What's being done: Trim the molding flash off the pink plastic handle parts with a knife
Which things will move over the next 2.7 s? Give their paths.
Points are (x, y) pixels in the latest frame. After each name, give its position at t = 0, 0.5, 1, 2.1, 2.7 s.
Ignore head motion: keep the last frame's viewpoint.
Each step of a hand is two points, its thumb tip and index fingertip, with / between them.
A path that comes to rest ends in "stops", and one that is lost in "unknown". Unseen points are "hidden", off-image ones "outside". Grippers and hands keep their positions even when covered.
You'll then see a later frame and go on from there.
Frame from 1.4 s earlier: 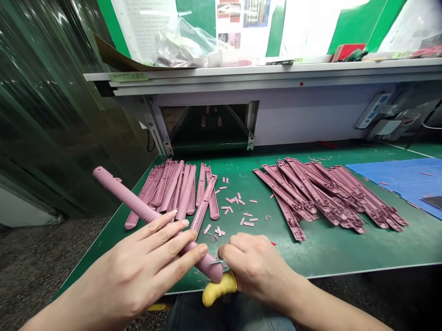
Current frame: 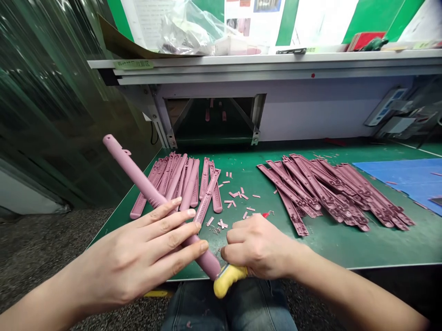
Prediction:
red-handled trimming knife: (238, 250) (271, 248) (216, 282) (214, 286) (294, 206)
pink plastic handle part: (164, 208) (196, 242) (189, 237) (200, 232) (271, 195)
left hand: (173, 257)/(207, 248) (181, 220)/(186, 220) (187, 200)/(192, 208) (212, 206)/(207, 195) unknown
right hand: (220, 273)/(230, 265) (256, 232)/(241, 244) (190, 327)/(218, 300) (216, 296)/(207, 279) (269, 203)/(269, 210)

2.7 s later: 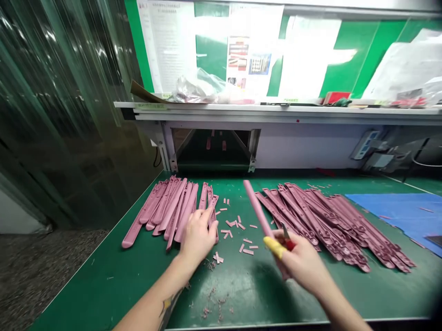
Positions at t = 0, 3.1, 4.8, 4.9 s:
red-handled trimming knife: (289, 241) (238, 282) (231, 328) (238, 276)
pink plastic handle part: hidden hidden (187, 265) (189, 286)
right hand: (264, 237)/(265, 244) (230, 281)/(243, 289) outside/(217, 298) (216, 314)/(220, 283)

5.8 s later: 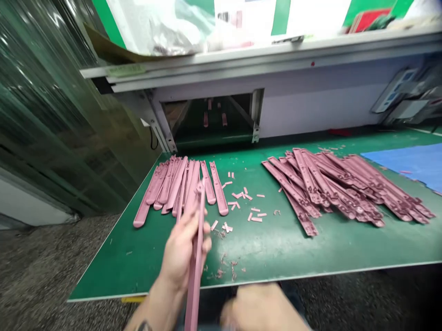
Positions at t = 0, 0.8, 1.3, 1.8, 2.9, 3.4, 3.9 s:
red-handled trimming knife: (235, 324) (236, 256) (222, 288) (233, 267) (241, 263) (241, 263) (256, 254)
pink plastic handle part: (197, 257) (195, 260) (135, 245) (95, 247) (163, 224) (188, 282) (189, 282)
left hand: (201, 213)/(201, 202) (195, 228)/(209, 225) (127, 271)/(148, 231) (62, 243)/(82, 198) (184, 256)/(218, 252) (199, 288)/(209, 255) (205, 273)/(209, 240)
right hand: (213, 321)/(227, 295) (226, 264)/(224, 263) (227, 302)/(216, 296) (230, 281)/(223, 280) (223, 283)/(245, 269) (233, 274)/(244, 267) (240, 256)/(240, 259)

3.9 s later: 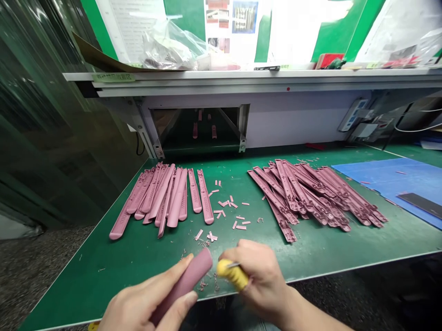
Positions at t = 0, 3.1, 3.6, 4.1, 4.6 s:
red-handled trimming knife: (238, 265) (220, 230) (224, 279) (229, 233) (233, 230)
pink plastic handle part: (204, 196) (199, 280) (184, 260) (202, 260) (198, 265)
left hand: (187, 288)/(193, 252) (201, 247)/(207, 241) (185, 214)/(188, 213) (205, 229)/(206, 219) (204, 244)/(202, 233)
right hand: (223, 267)/(224, 271) (203, 251)/(224, 244) (215, 287)/(206, 265) (225, 238)/(220, 226) (222, 231)/(218, 228)

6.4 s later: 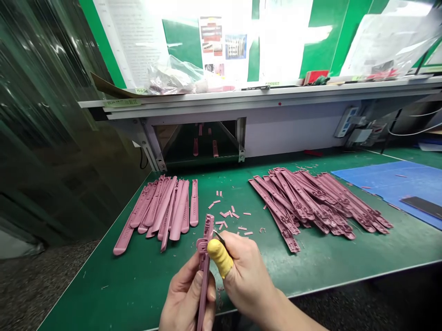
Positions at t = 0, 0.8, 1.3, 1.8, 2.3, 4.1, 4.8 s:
red-handled trimming knife: (221, 241) (225, 315) (212, 313) outside (233, 278) (252, 258) (211, 323)
pink plastic handle part: (203, 280) (161, 272) (115, 255) (98, 256) (148, 260) (204, 287) (186, 264)
left hand: (200, 268)/(206, 252) (143, 234)/(150, 215) (156, 316)/(136, 254) (138, 260)/(151, 220) (163, 285)/(193, 271) (190, 292)/(192, 267) (182, 230)/(185, 234)
right hand: (209, 245)/(225, 266) (211, 326)/(200, 303) (206, 319)/(204, 325) outside/(189, 321) (231, 279)/(224, 285) (238, 239)/(236, 252) outside

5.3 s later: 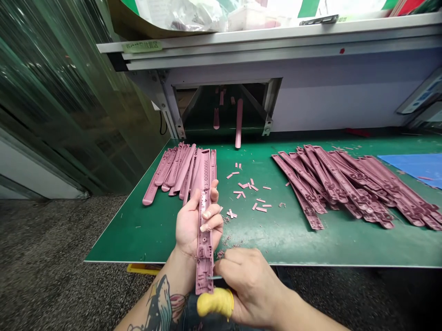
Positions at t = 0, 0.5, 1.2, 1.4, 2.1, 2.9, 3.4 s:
red-handled trimming knife: (228, 275) (242, 267) (266, 161) (246, 143) (258, 166) (236, 161) (223, 125)
pink plastic handle part: (205, 225) (209, 213) (258, 208) (288, 192) stops
pink plastic handle part: (239, 123) (239, 123) (239, 123) (241, 129) (219, 124) (200, 142) (198, 158)
left hand: (202, 191)/(216, 182) (215, 185)/(214, 183) (265, 184)/(261, 180) (268, 199)/(266, 184) (239, 195)/(236, 192) (215, 180)/(214, 177) (202, 161)/(200, 161)
right hand: (201, 307)/(225, 288) (239, 290)/(227, 265) (254, 164)/(255, 162) (239, 142)/(242, 142) (236, 164)/(230, 168) (221, 162)/(225, 171) (210, 124)/(210, 127)

